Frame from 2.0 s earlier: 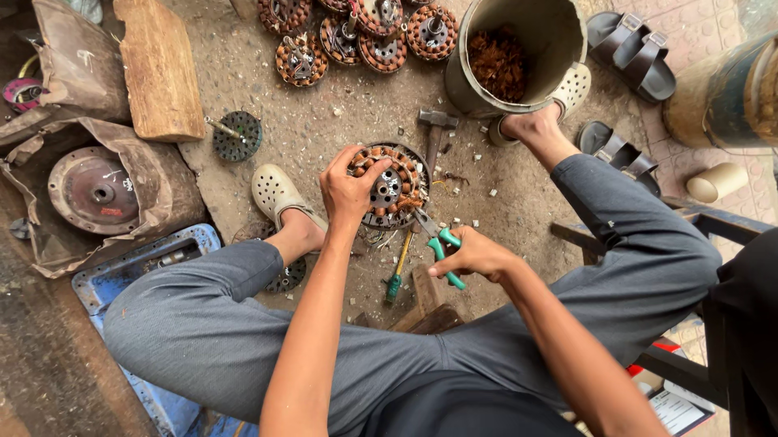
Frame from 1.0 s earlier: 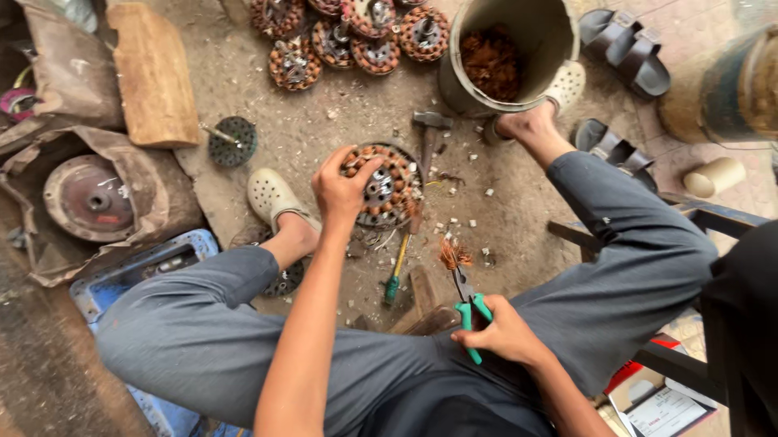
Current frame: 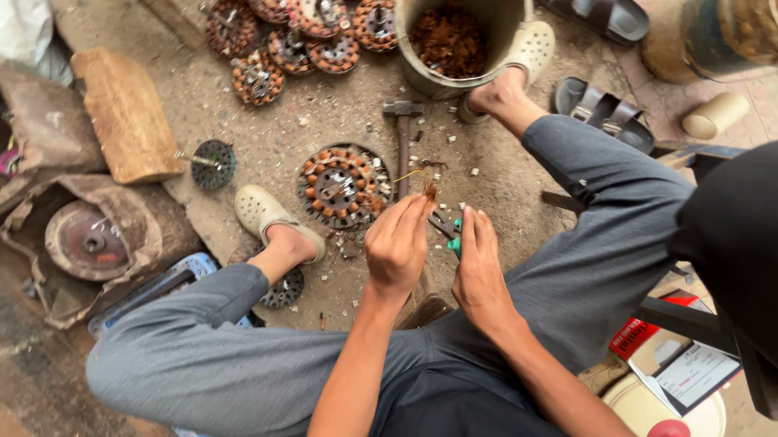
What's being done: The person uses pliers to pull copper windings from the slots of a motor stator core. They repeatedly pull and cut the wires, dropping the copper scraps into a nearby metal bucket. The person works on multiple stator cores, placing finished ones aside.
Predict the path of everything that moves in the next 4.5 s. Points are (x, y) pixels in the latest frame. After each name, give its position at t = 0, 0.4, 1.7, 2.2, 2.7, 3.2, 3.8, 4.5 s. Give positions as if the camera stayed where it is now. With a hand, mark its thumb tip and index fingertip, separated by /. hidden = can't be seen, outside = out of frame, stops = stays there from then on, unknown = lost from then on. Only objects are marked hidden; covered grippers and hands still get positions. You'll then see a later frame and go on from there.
green-handled needle-nose pliers: (451, 234) (474, 225) (453, 217) (454, 211) (436, 219) (443, 222) (406, 252) (457, 216)
clump of copper wire: (429, 192) (429, 176) hidden hidden outside outside hidden hidden
left hand: (428, 204)/(423, 196) (436, 174)/(433, 173) (295, 145)/(293, 134) (327, 10)/outside outside outside (392, 104)/(372, 70) (307, 228)/(304, 219)
right hand: (474, 263)/(471, 210) (495, 255)/(494, 202) (464, 250)/(443, 223) (461, 236)/(444, 220) (460, 101)/(452, 87) (457, 77)/(455, 65) (501, 101)/(513, 76) (450, 243)/(453, 218)

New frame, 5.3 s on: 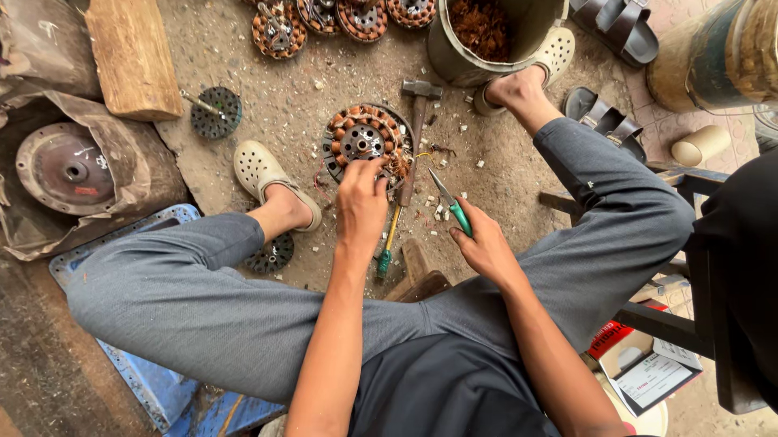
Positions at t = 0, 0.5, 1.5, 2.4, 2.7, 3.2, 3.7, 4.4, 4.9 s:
green-handled needle-nose pliers: (453, 205) (419, 229) (415, 216) (411, 218) (400, 209) (455, 225) (432, 256) (401, 235) (420, 230)
copper-wound stator core with shaft: (366, 142) (369, 139) (369, 142) (372, 143) (373, 143) (375, 143) (371, 152) (367, 154) (352, 156)
left hand: (384, 179)/(380, 160) (374, 177)/(372, 167) (378, 178)/(368, 177) (377, 178)/(368, 176) (378, 179)/(369, 176) (380, 157)/(361, 143) (326, 126)/(346, 134) (300, 144)/(331, 147) (293, 147)/(322, 146)
right hand: (452, 231)/(459, 197) (431, 241)/(414, 234) (419, 223)/(412, 236) (416, 221)/(403, 232) (407, 203)/(390, 207) (451, 249)/(438, 224) (434, 278)/(422, 249) (402, 257)/(400, 206) (423, 250)/(420, 214)

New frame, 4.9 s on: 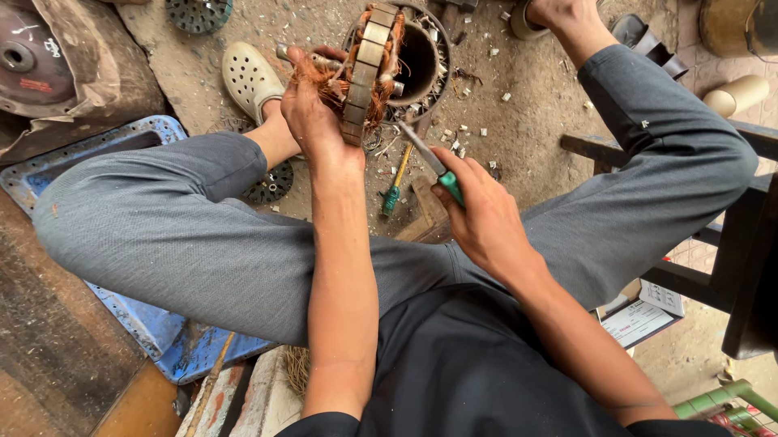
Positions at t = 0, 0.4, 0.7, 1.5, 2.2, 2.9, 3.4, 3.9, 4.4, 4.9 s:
green-handled needle-nose pliers: (440, 171) (490, 163) (419, 164) (436, 165) (446, 143) (451, 175) (491, 272) (560, 51) (501, 74) (481, 104)
copper-wound stator core with shaft: (366, 74) (361, 68) (366, 77) (383, 82) (362, 87) (369, 100) (318, 75) (315, 94) (367, 85) (389, 70)
thin strands of copper wire: hidden hidden hidden hidden hidden (409, 132) (442, 214) hidden hidden hidden
left hand: (294, 53)/(330, 56) (293, 67)/(324, 58) (293, 63)/(324, 61) (302, 56)/(335, 60) (351, 76)/(353, 82) (332, 66)/(346, 78) (252, 48)/(289, 61) (238, 67)/(272, 72) (363, 67)/(354, 67) (398, 48)/(388, 44)
right hand: (441, 194)/(443, 152) (489, 191)/(488, 136) (414, 197)/(417, 131) (438, 190)/(443, 148) (465, 162)/(459, 142) (468, 193)/(463, 169) (492, 279)/(492, 253) (540, 73)/(540, 63) (483, 109)/(503, 66) (481, 135)/(481, 74)

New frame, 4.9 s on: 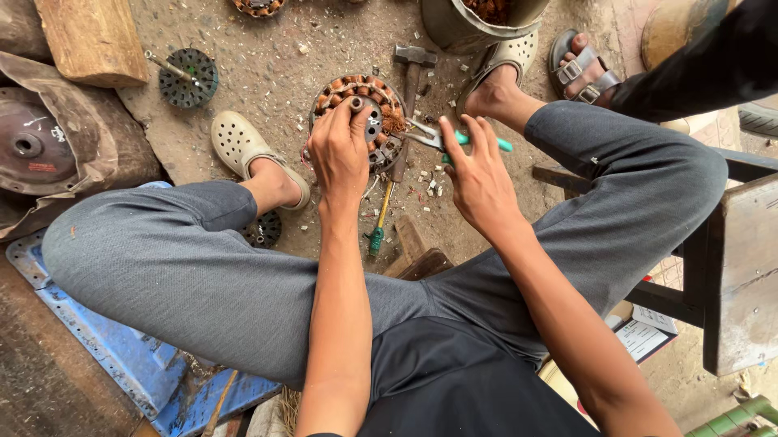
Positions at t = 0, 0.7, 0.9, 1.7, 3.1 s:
green-handled needle-nose pliers: (447, 142) (440, 125) (437, 117) (456, 173) (448, 219)
copper-wound stator core with shaft: (360, 121) (355, 122) (352, 119) (352, 116) (358, 160)
tuft of copper wire: (393, 121) (388, 129) (385, 127) (424, 111) outside
left hand: (364, 103)/(356, 99) (359, 102)/(353, 98) (359, 101)/(353, 99) (364, 110)/(353, 102) outside
right hand: (452, 169)/(443, 117) (469, 142)/(422, 111) (461, 132)/(419, 105) (464, 183)/(435, 176) (454, 239)/(446, 204)

